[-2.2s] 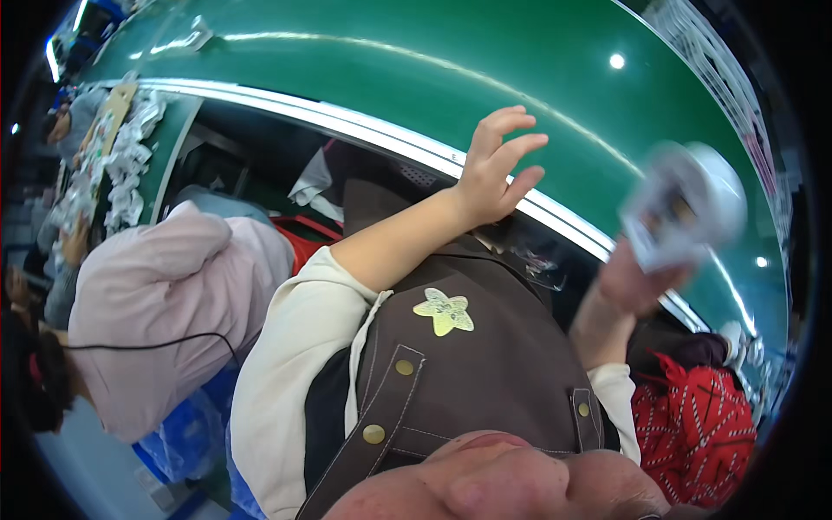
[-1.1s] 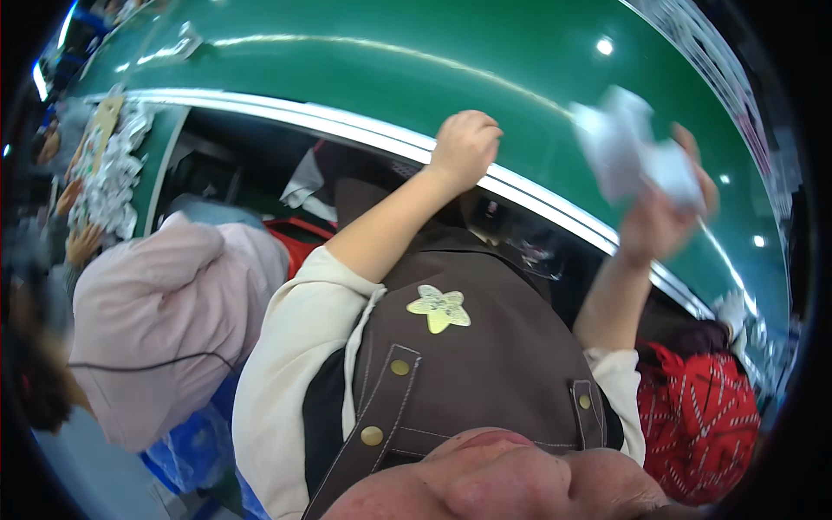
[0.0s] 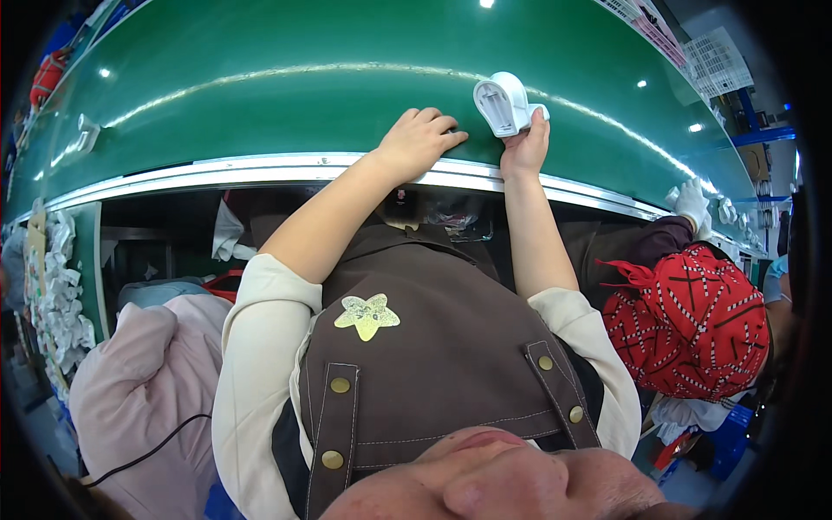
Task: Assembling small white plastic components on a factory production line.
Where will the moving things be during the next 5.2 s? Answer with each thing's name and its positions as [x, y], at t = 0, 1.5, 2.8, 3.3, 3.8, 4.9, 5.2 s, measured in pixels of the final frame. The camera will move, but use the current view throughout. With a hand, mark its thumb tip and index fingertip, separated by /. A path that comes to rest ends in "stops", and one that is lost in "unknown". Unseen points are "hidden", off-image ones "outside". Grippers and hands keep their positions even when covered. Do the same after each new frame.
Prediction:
white plastic toy toilet: [507, 104] [468, 145] [549, 139] stops
white plastic toy toilet: [86, 133] [86, 133] [86, 133] [86, 133] [97, 133] [138, 115] [251, 138]
left hand: [440, 142]/[463, 131] [442, 155]/[433, 135] [346, 99]/[351, 111] [147, 106]/[152, 106] [120, 144]/[104, 140] [174, 114]/[167, 109] [308, 121]/[305, 107]
right hand: [542, 112]/[530, 106] [496, 152]/[499, 138] [411, 183]/[406, 162] [361, 209]/[333, 164] [370, 219]/[343, 170] [356, 203]/[341, 151] [355, 155]/[382, 99]

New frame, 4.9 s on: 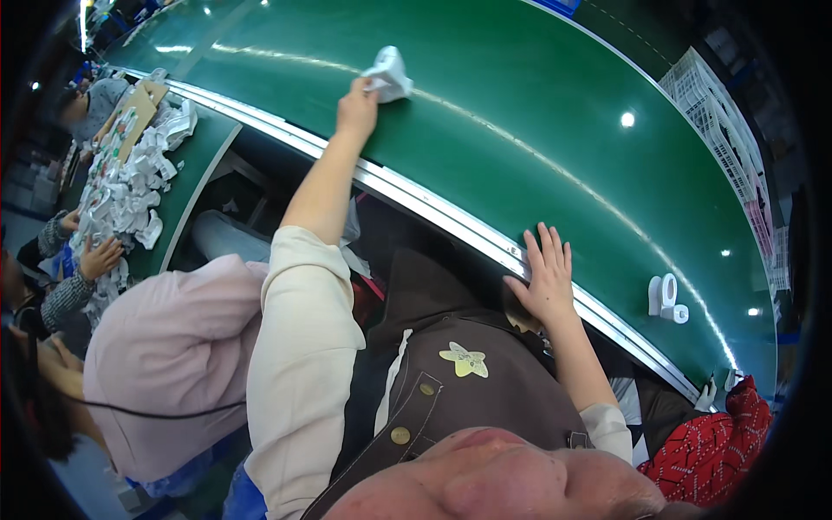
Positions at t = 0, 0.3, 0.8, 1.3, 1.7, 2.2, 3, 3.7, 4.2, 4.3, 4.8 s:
white plastic toy toilet: [387, 75] [542, 198] [596, 243] [597, 263] [598, 270] [593, 281] [593, 282] [599, 291] [593, 291] [594, 291] [588, 302]
pair of small black and gold batteries: hidden hidden hidden hidden [540, 219] [560, 236] [578, 253] [578, 245] [562, 242] [564, 244] [563, 260]
left hand: [378, 91]/[371, 80] [518, 190]/[518, 175] [566, 217]/[554, 186] [555, 238]/[566, 218] [546, 232]/[555, 207] [559, 241]/[568, 232] [572, 257]/[583, 255] [561, 259]/[573, 258] [558, 249]/[564, 206] [550, 241]/[568, 209] [553, 274]/[575, 247]
right hand: [516, 280]/[532, 233] [541, 243]/[583, 209] [600, 229]/[610, 218] [595, 226]/[590, 208] [600, 240]/[588, 218] [596, 249]/[584, 223] [593, 240]/[576, 220] [593, 244]/[577, 223] [589, 250]/[578, 223] [590, 251]/[581, 225] [589, 259]/[577, 237]

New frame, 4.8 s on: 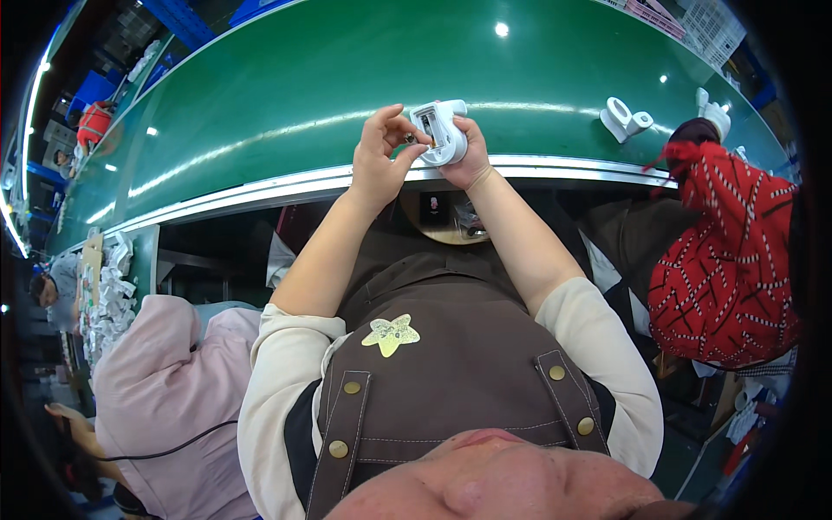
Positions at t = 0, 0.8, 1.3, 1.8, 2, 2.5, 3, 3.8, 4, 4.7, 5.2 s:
white plastic toy toilet: [439, 131] [431, 135] [439, 129] [446, 134] [451, 136] [627, 244] [652, 332] [417, 108] [408, 103] [495, 103] [492, 109]
pair of small black and gold batteries: [424, 133] [420, 138] [427, 132] [438, 131] [442, 131] [648, 255] hidden hidden hidden [440, 126] hidden
left hand: [420, 148]/[402, 107] [407, 135]/[418, 126] [420, 126]/[426, 118] [435, 151]/[438, 137] [432, 167]/[435, 135] [383, 153]/[380, 149] [377, 154]/[377, 152] [374, 150]/[374, 149] [374, 149]/[374, 147] [417, 136]/[428, 115] [445, 126]/[451, 120]
right hand: [457, 117]/[431, 110] [444, 119]/[415, 114] [449, 113]/[422, 109] [458, 121]/[430, 117] [468, 125]/[439, 117] [665, 261]/[622, 124] [669, 399]/[669, 307] [418, 120]/[429, 65] [412, 113]/[416, 67] [508, 93]/[500, 87] [515, 97]/[500, 88]

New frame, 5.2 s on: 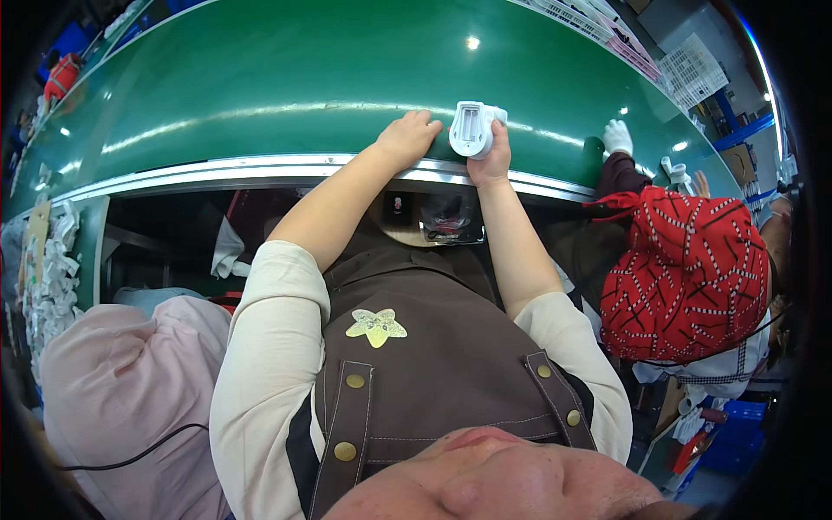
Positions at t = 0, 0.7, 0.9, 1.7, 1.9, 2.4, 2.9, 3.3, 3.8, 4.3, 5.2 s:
white plastic toy toilet: [474, 129] [455, 149] [453, 149] [487, 121] [485, 122] [563, 179] stops
left hand: [426, 137]/[433, 132] [449, 190]/[453, 169] [448, 191]/[452, 171] [394, 145]/[388, 144] stops
right hand: [498, 123]/[485, 110] [475, 140]/[465, 126] [470, 140]/[458, 124] [477, 125]/[511, 100] [476, 126]/[495, 92] [616, 407]/[645, 397] [616, 436]/[622, 436] [605, 416]/[603, 424] [607, 403]/[606, 414] [594, 415]/[611, 427] [604, 429]/[627, 442]

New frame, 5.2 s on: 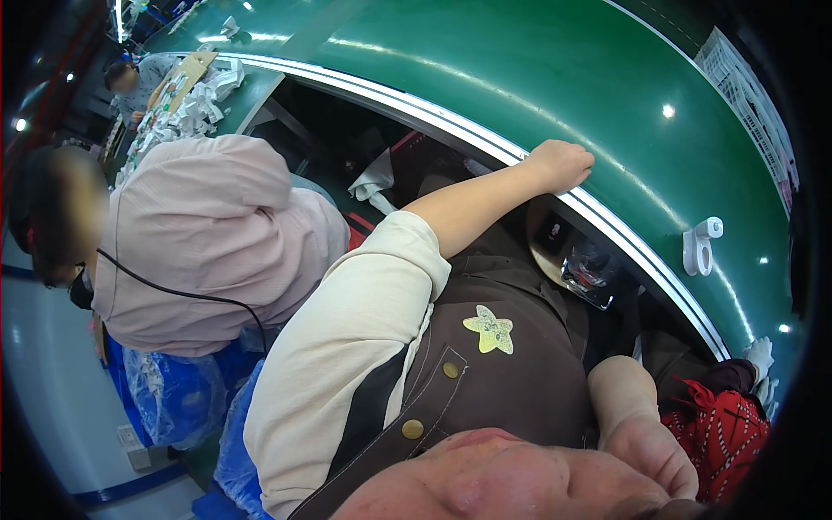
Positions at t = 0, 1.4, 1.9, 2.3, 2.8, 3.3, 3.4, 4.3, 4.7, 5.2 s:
right hand: outside outside outside outside outside [638, 519]/outside outside outside [626, 518]/[652, 516] [678, 213]/[687, 202]

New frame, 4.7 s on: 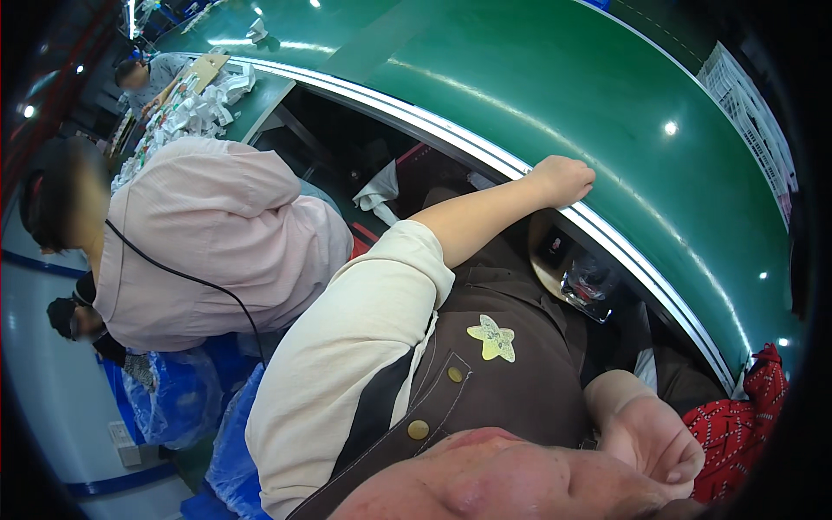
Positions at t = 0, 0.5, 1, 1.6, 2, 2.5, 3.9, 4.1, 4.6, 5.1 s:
pair of small black and gold batteries: hidden hidden hidden [590, 187] [592, 191] [594, 190] [588, 180] [590, 179] [579, 171] hidden
left hand: [587, 187]/[584, 185] [587, 185]/[585, 180] [590, 190]/[598, 179] [588, 192]/[608, 169] [590, 194]/[604, 178] [591, 197]/[592, 185] [580, 186]/[590, 180] [580, 183]/[589, 180] [571, 170]/[580, 165] [570, 157]/[581, 155]
right hand: [623, 512]/[648, 509] [675, 232]/[683, 222] [599, 203]/[604, 192] [592, 187]/[595, 182] [592, 190]/[595, 187] [596, 191]/[599, 188] [592, 187]/[601, 180] [591, 187]/[600, 180] [598, 207]/[608, 198] [611, 265]/[639, 253]

